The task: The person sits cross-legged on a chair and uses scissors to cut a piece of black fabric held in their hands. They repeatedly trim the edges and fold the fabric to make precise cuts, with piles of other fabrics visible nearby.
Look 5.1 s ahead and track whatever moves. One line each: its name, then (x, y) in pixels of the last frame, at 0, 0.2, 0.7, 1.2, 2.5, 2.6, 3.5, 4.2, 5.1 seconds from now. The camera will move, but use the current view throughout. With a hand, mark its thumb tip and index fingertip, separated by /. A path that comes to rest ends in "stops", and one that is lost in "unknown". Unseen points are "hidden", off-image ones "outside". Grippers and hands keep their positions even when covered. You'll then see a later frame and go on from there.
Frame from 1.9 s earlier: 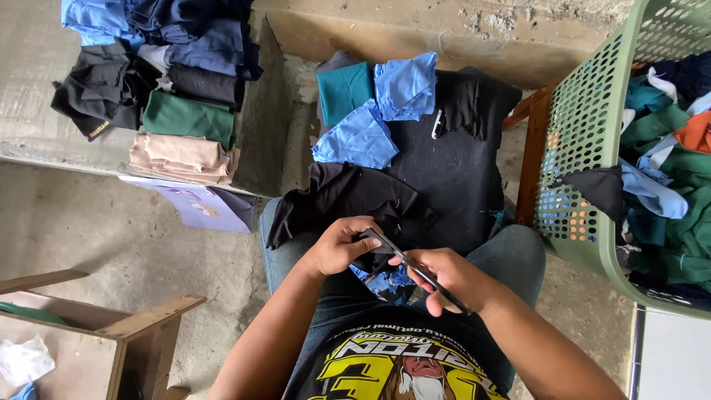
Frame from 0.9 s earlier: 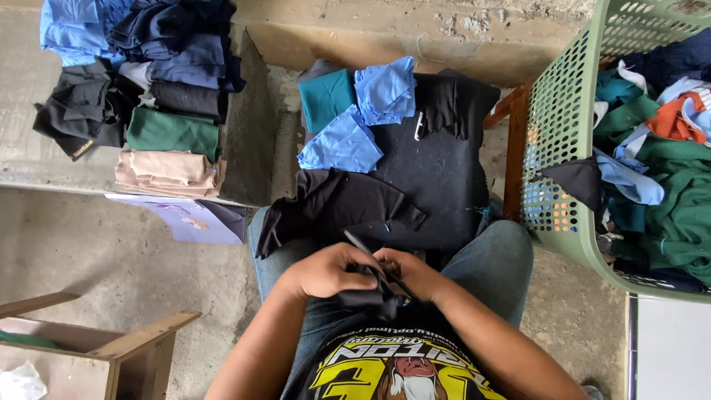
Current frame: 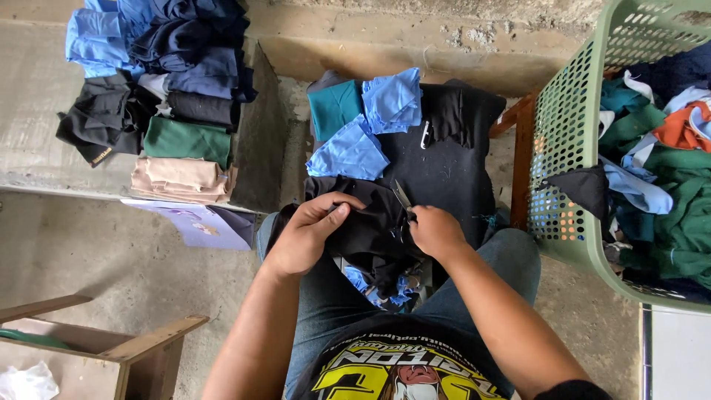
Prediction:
black-handled metal scissors: (407, 206) (414, 189) stops
small black fabric piece: (361, 231) (367, 232) (393, 231) (399, 228) (394, 219) (393, 221) (398, 221) (413, 247) (402, 239)
left hand: (341, 205)/(360, 205) (353, 194)/(370, 192) (351, 214)/(355, 200) (366, 216)/(367, 220) (353, 248)/(353, 243) (353, 247)/(354, 244) (378, 232)/(382, 218) (404, 270)/(400, 249) (399, 239)/(397, 207)
right hand: (412, 222)/(415, 211) (384, 258)/(375, 237) (424, 220)/(415, 211) (438, 208)/(429, 200) (439, 245)/(439, 239) (439, 248)/(441, 243) (418, 233)/(417, 216) (431, 228)/(415, 219) (409, 231)/(405, 210)

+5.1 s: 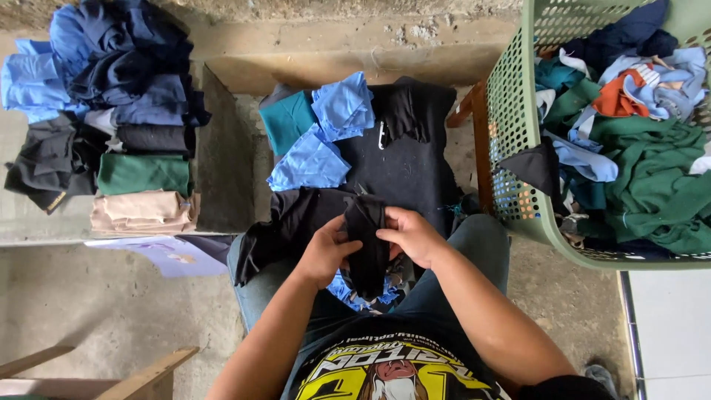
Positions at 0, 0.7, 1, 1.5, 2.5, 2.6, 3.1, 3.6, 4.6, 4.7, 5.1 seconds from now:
black-handled metal scissors: (360, 190) (360, 190) (360, 190) (360, 190) (364, 221) (369, 221) (353, 195) stops
small black fabric piece: (367, 242) (366, 240) (362, 229) (403, 118) stops
long black fabric strip: (300, 220) (300, 220) (300, 220) (300, 220) (303, 230) (301, 230) (298, 231) (307, 234) (345, 228) (334, 228) (337, 236)
left hand: (364, 243)/(359, 211) (342, 227)/(367, 228) (340, 233)/(342, 184) (343, 276)/(344, 240) (258, 249)/(246, 243) (250, 245)/(248, 246) (276, 249)/(264, 243) (352, 288)/(343, 268) (282, 252)/(279, 227) (243, 246)/(234, 220) (199, 256)/(197, 222)
right hand: (373, 233)/(368, 213) (384, 237)/(378, 202) (370, 225)/(367, 215) (419, 130)/(444, 105) (398, 235)/(398, 208) (407, 231)/(406, 205) (377, 224)/(371, 209) (342, 254)/(339, 248) (424, 197)/(423, 188) (430, 185)/(435, 184) (464, 229)/(484, 198)

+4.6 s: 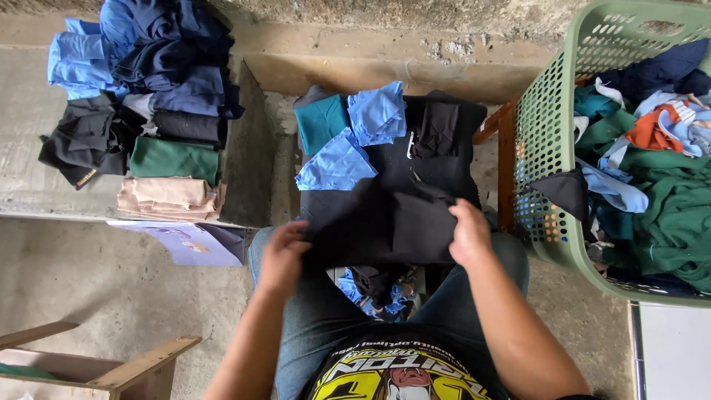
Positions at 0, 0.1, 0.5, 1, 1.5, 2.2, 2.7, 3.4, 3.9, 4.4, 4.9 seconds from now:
black-handled metal scissors: (419, 180) (419, 180) (419, 180) (419, 180) (419, 180) (432, 206) (471, 178) (411, 244) (457, 206) (397, 284) (366, 310)
long black fabric strip: (380, 228) (372, 227) (372, 235) (383, 237) (379, 238) (374, 239) (388, 235) (395, 234) stops
left hand: (306, 246)/(306, 222) (270, 237)/(264, 210) (229, 241)/(230, 208) (248, 252)/(255, 207) (291, 275)/(277, 248) (283, 223)/(278, 200) (364, 250)/(371, 226) (351, 242)/(345, 212) stops
right hand: (450, 207)/(450, 199) (459, 197)/(464, 196) (486, 244)/(508, 215) (431, 242)/(426, 230) (442, 265)/(471, 246) (446, 231)/(458, 214) (465, 200)/(499, 189) (404, 251)/(415, 250) (465, 203)/(471, 202) (404, 257)/(402, 269) (372, 280)/(386, 297)

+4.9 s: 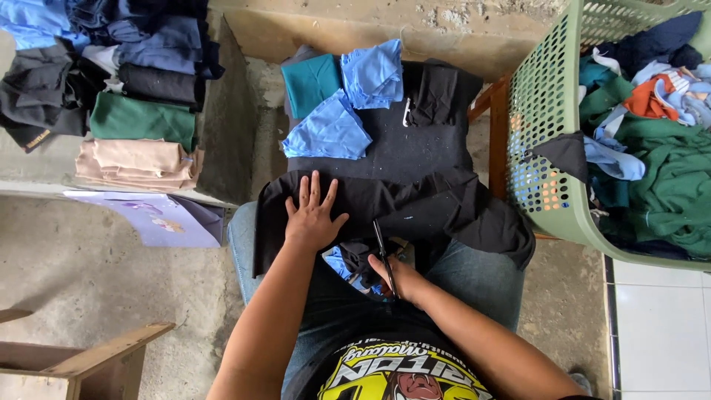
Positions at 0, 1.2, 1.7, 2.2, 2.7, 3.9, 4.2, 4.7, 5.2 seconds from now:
black-handled metal scissors: (384, 258) (377, 258) (375, 242) (374, 238) (372, 238) (375, 231) (374, 226) (372, 226) (374, 220)
left hand: (348, 215)/(335, 181) (363, 218)/(357, 218) (365, 223)/(360, 221) stops
right hand: (367, 253)/(379, 273) (359, 249)/(367, 272) (359, 230)/(361, 259) (360, 224)/(362, 256) (362, 229)/(363, 260) (368, 219)/(367, 255) (365, 209)/(367, 247) (364, 206)/(369, 245) (367, 212)/(373, 246)

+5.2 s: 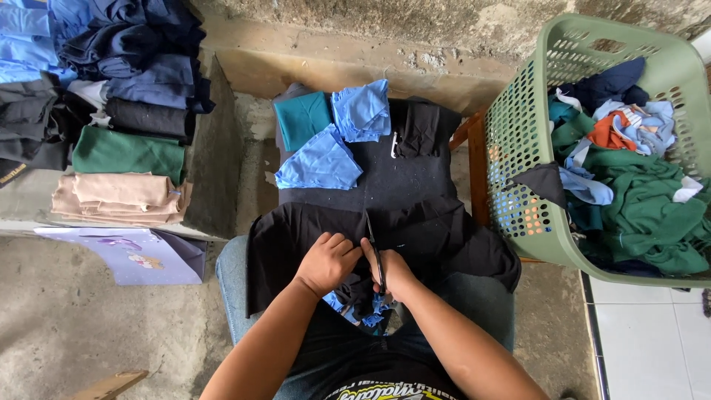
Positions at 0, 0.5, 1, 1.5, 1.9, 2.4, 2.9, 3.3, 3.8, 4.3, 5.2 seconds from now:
black-handled metal scissors: (374, 250) (377, 247) (377, 246) (389, 242) (402, 238) (415, 246) (418, 247) (425, 247) (433, 259) (431, 253) (416, 258)
long black fabric strip: (387, 232) (386, 232) (389, 232) (453, 237) stops
short black fabric piece: hidden hidden hidden (306, 230) (359, 279) (351, 283) (361, 278) (361, 271) (369, 268) (364, 279) (371, 273)
left hand: (360, 256)/(355, 254) (361, 256)/(356, 257) (362, 258)/(357, 258) (333, 228)/(335, 228) (341, 250)/(345, 254) (312, 246)/(312, 243) (334, 268)/(334, 246) (348, 293)/(337, 266) (334, 259)/(340, 267) (326, 256)/(329, 240) (348, 274)/(353, 275)
right hand: (363, 241)/(369, 275) (368, 235)/(371, 271) (365, 235)/(371, 271) (372, 239)/(380, 262) (372, 253)/(372, 245) (384, 261)/(379, 248) (395, 273)/(388, 255) (394, 274)/(395, 257) (409, 274)/(413, 272) (409, 284)/(407, 262) (405, 279)/(407, 271)

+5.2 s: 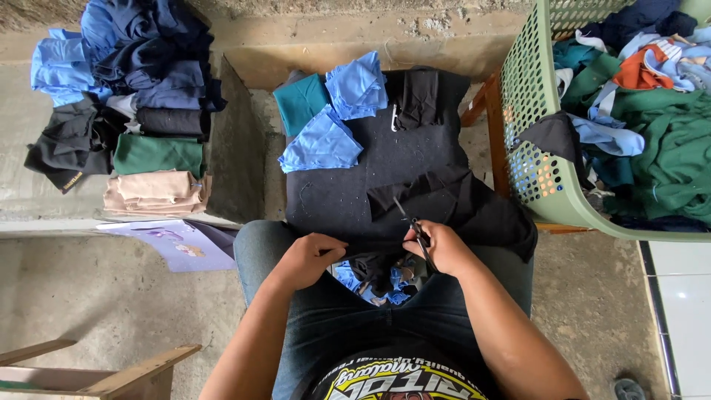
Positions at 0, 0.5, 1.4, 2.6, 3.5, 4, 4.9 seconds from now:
black-handled metal scissors: (416, 229) (404, 230) (400, 234) (450, 126) (463, 159) (470, 180) (455, 178)
long black fabric strip: (458, 204) (458, 204) (458, 204) (458, 204) (458, 204) (416, 205) (401, 210)
short black fabric piece: (372, 247) (376, 247) (373, 257) (411, 152) (415, 99) stops
left hand: (341, 246)/(349, 248) (358, 242)/(362, 244) (366, 243)/(370, 241) (356, 243)/(351, 218) (365, 238)/(353, 219) (347, 189)/(348, 188) (406, 243)/(402, 251)
right hand: (405, 250)/(408, 243) (387, 246)/(393, 248) (385, 260)/(391, 247) (419, 136)/(420, 126) (451, 179)/(472, 176) (451, 190)/(459, 182) (459, 191)/(468, 191)

